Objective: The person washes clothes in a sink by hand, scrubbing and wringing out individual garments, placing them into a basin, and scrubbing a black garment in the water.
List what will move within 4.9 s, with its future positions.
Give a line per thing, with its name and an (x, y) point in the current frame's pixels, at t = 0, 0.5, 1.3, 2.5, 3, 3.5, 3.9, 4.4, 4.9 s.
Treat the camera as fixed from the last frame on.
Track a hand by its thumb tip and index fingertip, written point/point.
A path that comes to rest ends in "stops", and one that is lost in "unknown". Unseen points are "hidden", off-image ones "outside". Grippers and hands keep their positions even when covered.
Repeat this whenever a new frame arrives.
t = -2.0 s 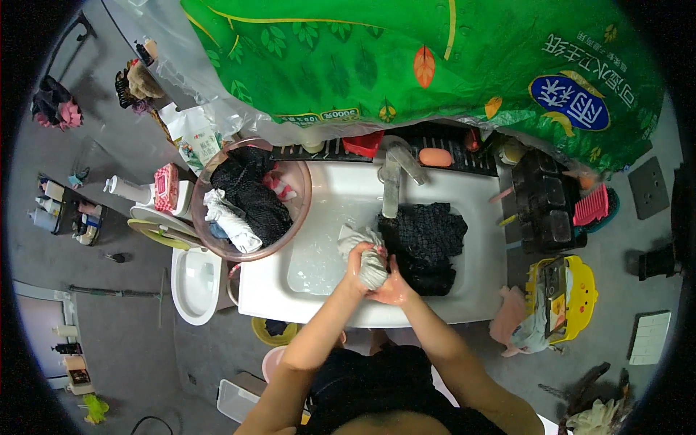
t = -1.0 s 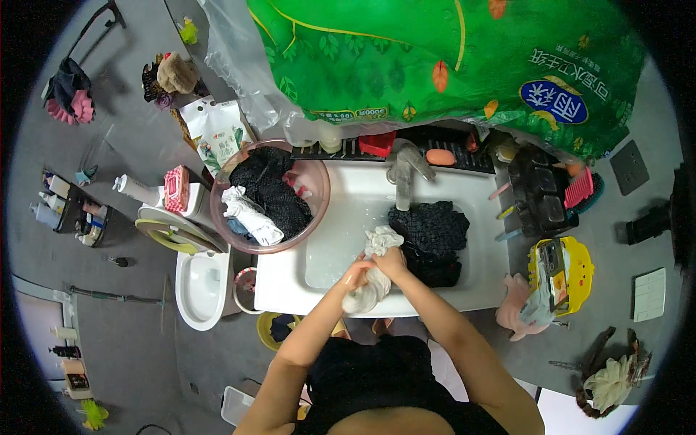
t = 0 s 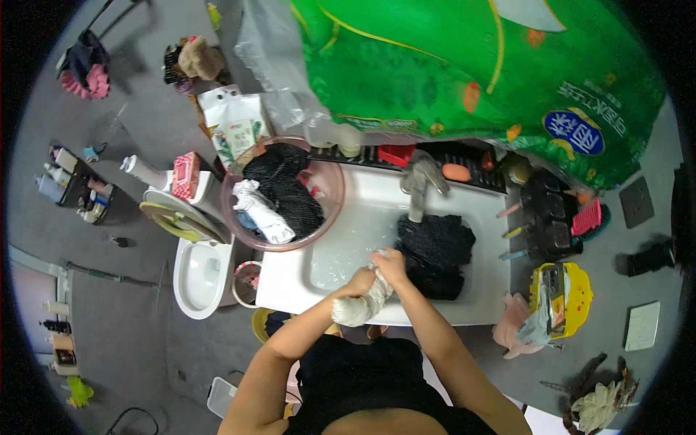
off-white garment: (368, 299) (282, 237) (263, 202) stops
plain black garment: (436, 283) (436, 283) (424, 277) (420, 274) (389, 264) (389, 266) (387, 275) (383, 281) (404, 273)
left hand: (368, 271)/(372, 275) (267, 208)/(279, 203) (336, 268)/(342, 262) (383, 268)/(383, 254) (369, 251)/(375, 255) (362, 271)/(351, 254) (379, 292)/(382, 281) (353, 286)/(358, 283) (339, 240)/(346, 230)
right hand: (364, 256)/(366, 254) (328, 192)/(329, 183) (400, 263)/(405, 252) (419, 290)/(428, 280) (411, 256)/(411, 255) (366, 270)/(373, 260) (367, 263)/(376, 262) (411, 270)/(406, 272) (475, 259)/(468, 247)

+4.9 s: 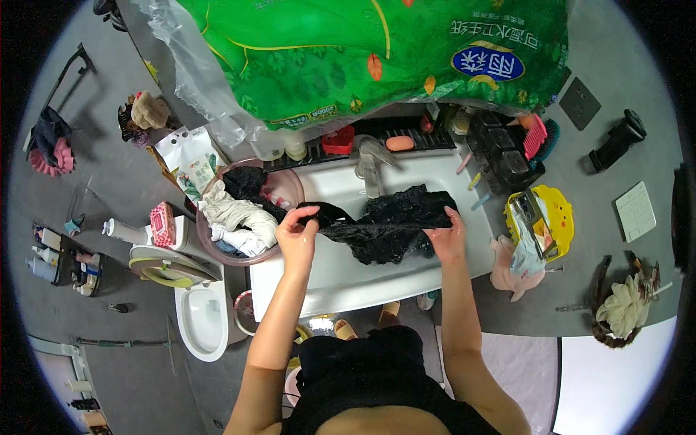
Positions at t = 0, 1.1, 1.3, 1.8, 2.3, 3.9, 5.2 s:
plain black garment: (375, 234) (371, 244) (377, 241) (373, 223) (362, 246) (353, 233) (323, 245)
left hand: (312, 224)/(316, 214) (342, 248)/(337, 245) (374, 250)/(361, 237) (367, 204)/(365, 194) (334, 242)/(347, 256) (356, 235)/(362, 236) (327, 248)/(324, 239)
right hand: (448, 209)/(439, 201) (408, 231)/(408, 226) (395, 229)/(394, 219) (367, 239)/(379, 214) (391, 226)/(385, 205) (368, 248)/(358, 259) (313, 222)/(317, 211)

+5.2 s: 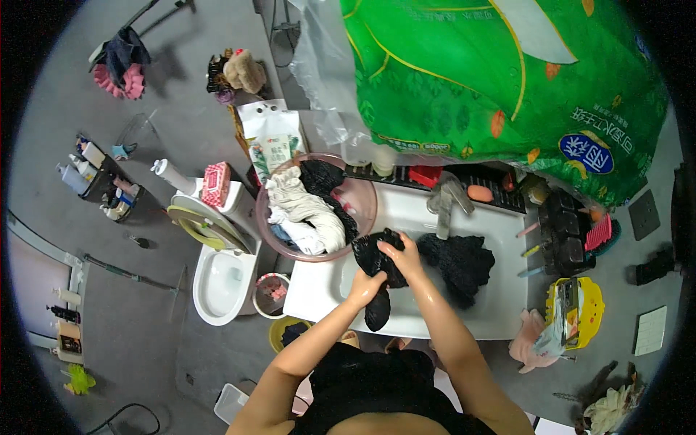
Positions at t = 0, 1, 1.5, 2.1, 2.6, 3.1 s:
plain black garment: (380, 266) (322, 183) (332, 195) stops
dark patterned garment: (459, 265) (459, 265) (459, 265) (456, 261) (432, 277) (436, 274)
left hand: (383, 272)/(383, 262) (337, 204)/(330, 190) (332, 233)/(330, 222) (418, 285)/(422, 276) (403, 266)/(392, 263) (417, 271)/(412, 255)
right hand: (380, 243)/(384, 233) (352, 236)/(356, 227) (365, 227)/(365, 222) (454, 276)/(467, 261) (452, 294)/(455, 293) (415, 289)/(425, 269)

